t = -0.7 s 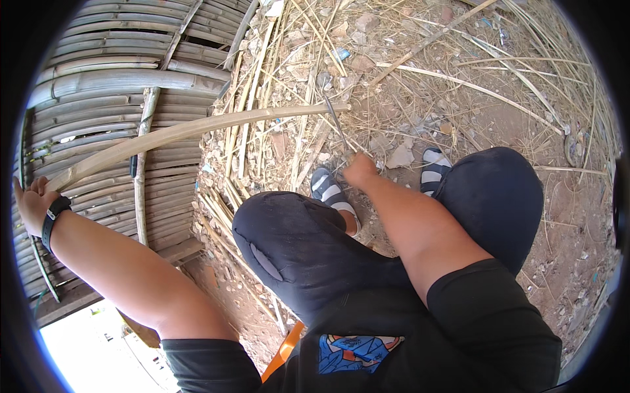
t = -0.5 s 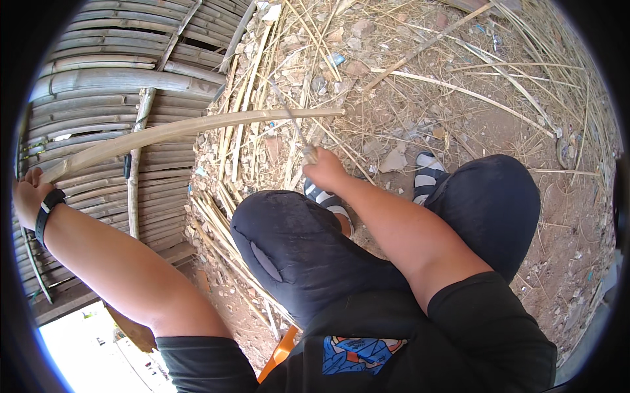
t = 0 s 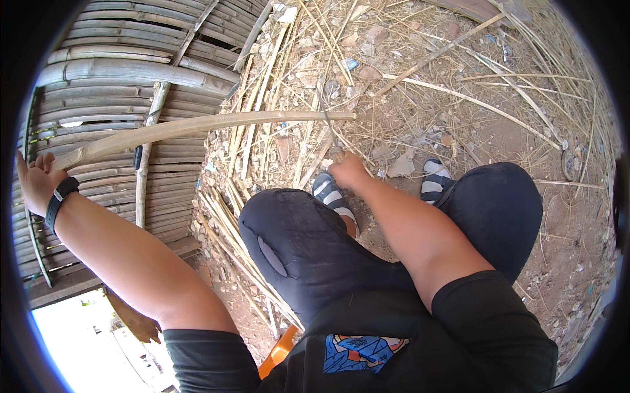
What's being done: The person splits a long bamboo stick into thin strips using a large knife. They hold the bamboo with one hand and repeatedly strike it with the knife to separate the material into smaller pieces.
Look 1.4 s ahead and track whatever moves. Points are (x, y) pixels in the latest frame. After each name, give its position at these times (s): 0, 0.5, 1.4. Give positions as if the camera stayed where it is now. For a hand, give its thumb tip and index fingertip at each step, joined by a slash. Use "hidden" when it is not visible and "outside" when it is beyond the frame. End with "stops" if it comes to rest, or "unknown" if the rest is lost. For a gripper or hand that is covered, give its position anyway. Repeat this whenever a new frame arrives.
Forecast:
long bamboo strip: (197, 125) (210, 125) (206, 128)
large knife: (330, 128) (322, 124) (223, 132)
right hand: (333, 167)/(338, 160) (328, 164)/(332, 156) (286, 170)/(284, 157)

